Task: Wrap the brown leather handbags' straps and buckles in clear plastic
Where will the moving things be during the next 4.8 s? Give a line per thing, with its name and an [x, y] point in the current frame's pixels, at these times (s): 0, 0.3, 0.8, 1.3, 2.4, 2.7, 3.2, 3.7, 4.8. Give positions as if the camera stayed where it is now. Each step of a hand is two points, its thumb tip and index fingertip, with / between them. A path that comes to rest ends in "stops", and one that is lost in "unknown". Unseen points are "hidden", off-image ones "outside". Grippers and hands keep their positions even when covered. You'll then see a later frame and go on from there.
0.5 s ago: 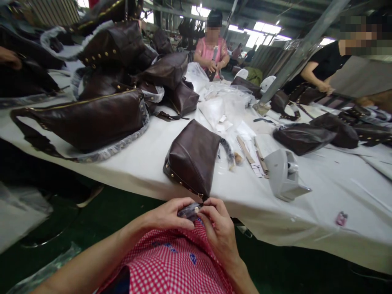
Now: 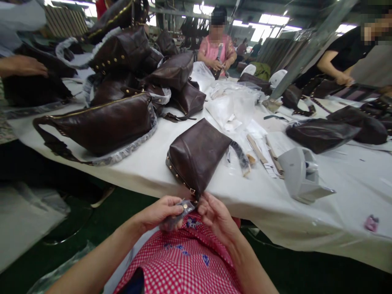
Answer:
brown leather handbag with studded strap: [198, 157] [194, 151] [188, 143] [189, 144] [204, 140] [216, 137] [215, 139] [215, 135] [209, 136]
clear plastic strap sleeve: [178, 215] [168, 210] [149, 192] [153, 195] [205, 197] [256, 205] [240, 188] [239, 178] [236, 183]
left hand: [186, 209]/[185, 213] [178, 197]/[179, 206] [152, 191]/[153, 185] [160, 190]/[159, 195] [181, 171]/[192, 173] [232, 177]/[230, 174] [231, 176]/[241, 180] [232, 169]/[236, 170] [233, 175]/[232, 172]
right hand: [207, 199]/[198, 195] [189, 190]/[187, 192] [161, 173]/[165, 178] [161, 176]/[163, 180] [214, 194]/[204, 204] [249, 207]/[251, 192] [238, 185]/[233, 189] [238, 176]/[237, 184] [237, 177]/[231, 180]

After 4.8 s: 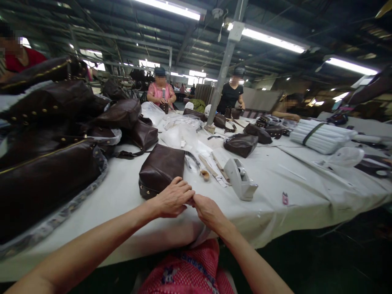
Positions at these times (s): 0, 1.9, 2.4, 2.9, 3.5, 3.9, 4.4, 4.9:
brown leather handbag with studded strap: [162, 170] [161, 161] [174, 162] [178, 168] [175, 167] [169, 165] [164, 166] [163, 165]
clear plastic strap sleeve: [195, 208] [184, 218] [192, 219] [183, 240] [182, 242] [171, 246] [176, 249] [162, 250]
right hand: [194, 201]/[191, 205] [297, 291]/[278, 274] [288, 275]/[273, 263] [269, 244]/[262, 240] [264, 252]/[258, 255] [264, 255]/[259, 258] [294, 258]/[289, 259] [283, 265]/[274, 264]

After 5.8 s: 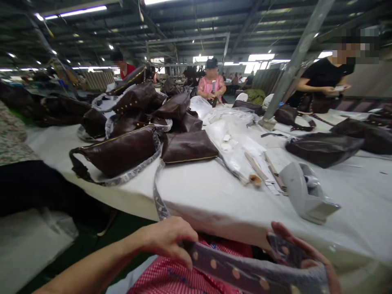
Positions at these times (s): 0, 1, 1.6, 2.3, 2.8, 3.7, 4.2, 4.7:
clear plastic strap sleeve: [205, 260] [197, 252] [200, 246] [198, 253] [205, 239] [251, 215] [208, 234] [201, 234]
left hand: [198, 276]/[191, 260] [241, 237]/[240, 236] [241, 229]/[245, 221] [247, 227]/[246, 224] [258, 216]/[250, 214] [246, 224]/[253, 217] [254, 212]/[239, 209] [262, 224]/[246, 215]

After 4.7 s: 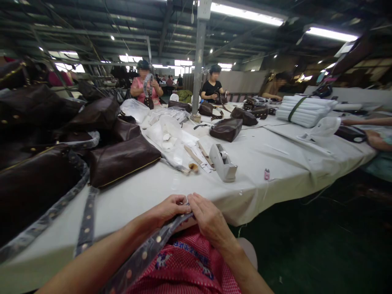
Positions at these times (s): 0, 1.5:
clear plastic strap sleeve: [147, 253] [155, 241]
left hand: [195, 209]/[186, 207] [193, 212]/[192, 213]

